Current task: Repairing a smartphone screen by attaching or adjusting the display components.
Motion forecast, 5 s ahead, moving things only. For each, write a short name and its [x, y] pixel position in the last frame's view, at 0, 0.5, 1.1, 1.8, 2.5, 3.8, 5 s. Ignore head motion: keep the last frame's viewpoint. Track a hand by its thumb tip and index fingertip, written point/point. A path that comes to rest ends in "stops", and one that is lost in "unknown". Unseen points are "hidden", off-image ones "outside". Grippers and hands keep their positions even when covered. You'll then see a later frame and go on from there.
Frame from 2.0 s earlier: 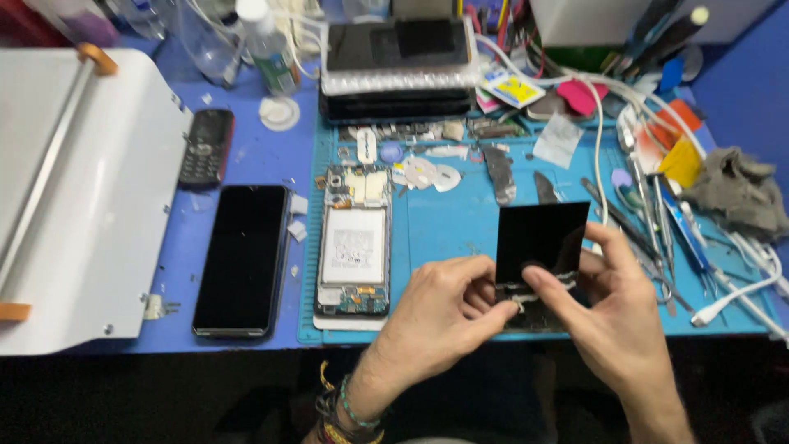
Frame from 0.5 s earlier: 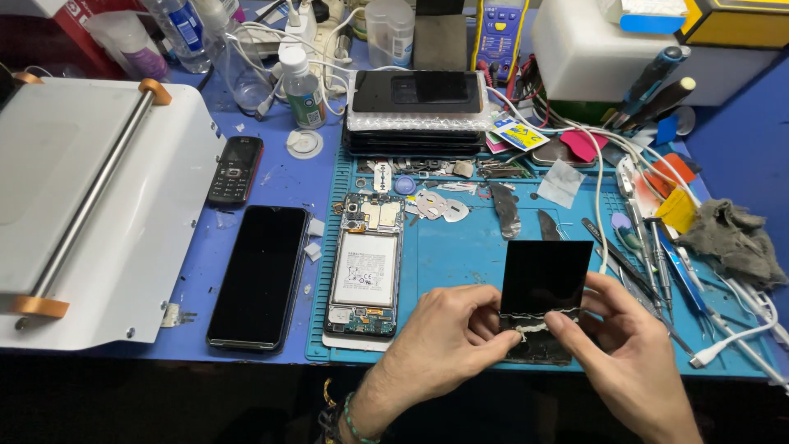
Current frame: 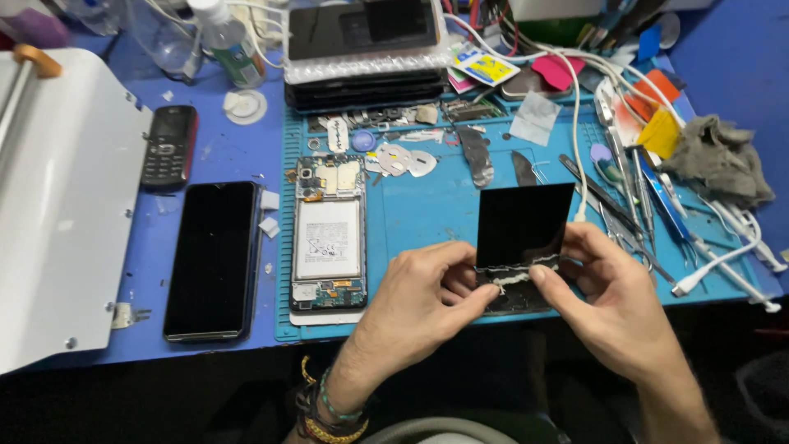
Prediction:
black phone display panel: [521, 245] [523, 241] [524, 244] [520, 252] [520, 228] [508, 170] [495, 218]
left hand: [490, 294]/[472, 291] [493, 294]/[477, 282] [490, 295]/[473, 285] [482, 300]/[468, 296] [477, 270]/[466, 260] [422, 220]/[423, 181] [475, 264]/[460, 207]
right hand: [538, 281]/[534, 242] [535, 278]/[543, 228] [533, 284]/[538, 240] [538, 292]/[537, 258] [534, 272]/[540, 237] [501, 204]/[521, 188] [492, 256]/[508, 215]

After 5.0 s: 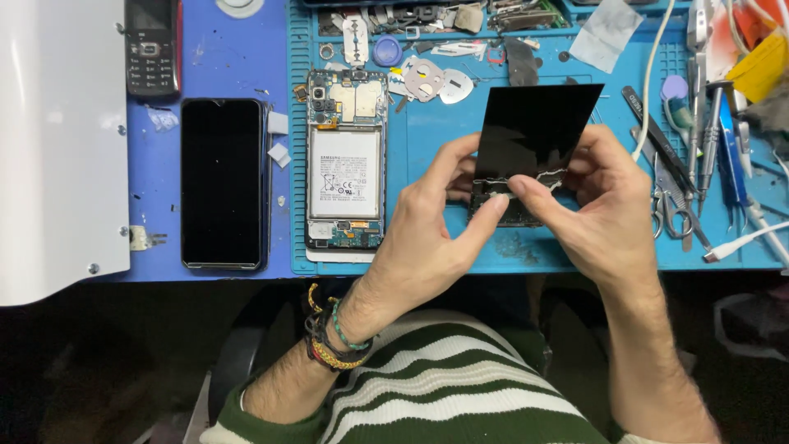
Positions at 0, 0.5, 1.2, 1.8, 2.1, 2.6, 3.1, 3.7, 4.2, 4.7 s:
left hand: [499, 208]/[491, 138] [493, 165]/[487, 137] [486, 173]/[484, 148] [484, 177]/[485, 149] [486, 175]/[483, 139] [487, 173]/[485, 143] [493, 176]/[482, 171] [494, 177]/[483, 172] [491, 178]/[484, 166] [492, 178]/[485, 159]
right hand: [517, 191]/[544, 144] [534, 181]/[550, 135] [521, 168]/[527, 174] [527, 171]/[523, 179] [530, 190]/[523, 172] [532, 185]/[524, 176] [527, 181]/[522, 180] [533, 183]/[548, 203] [543, 177]/[540, 179] [550, 172]/[555, 172]

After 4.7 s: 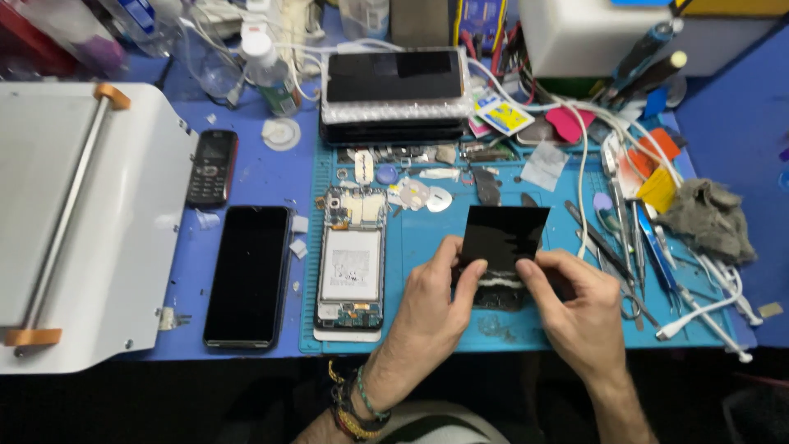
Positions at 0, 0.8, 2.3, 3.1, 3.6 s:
right hand: [525, 269]/[529, 270] [545, 272]/[535, 261] [527, 281]/[519, 277] [532, 269]/[519, 277] [543, 269]/[524, 270]

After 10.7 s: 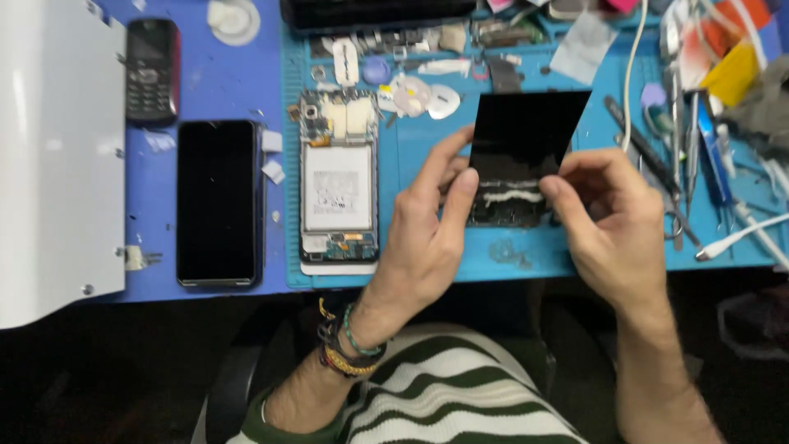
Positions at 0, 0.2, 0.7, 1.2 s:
black phone display panel: [520, 155] [518, 157] [512, 174] [521, 170]
left hand: [473, 182]/[471, 136] [476, 190]/[475, 147] [484, 195]/[479, 161] [486, 196]/[483, 163]
right hand: [546, 190]/[557, 177] [540, 195]/[555, 179] [538, 209]/[552, 191] [538, 205]/[555, 188]

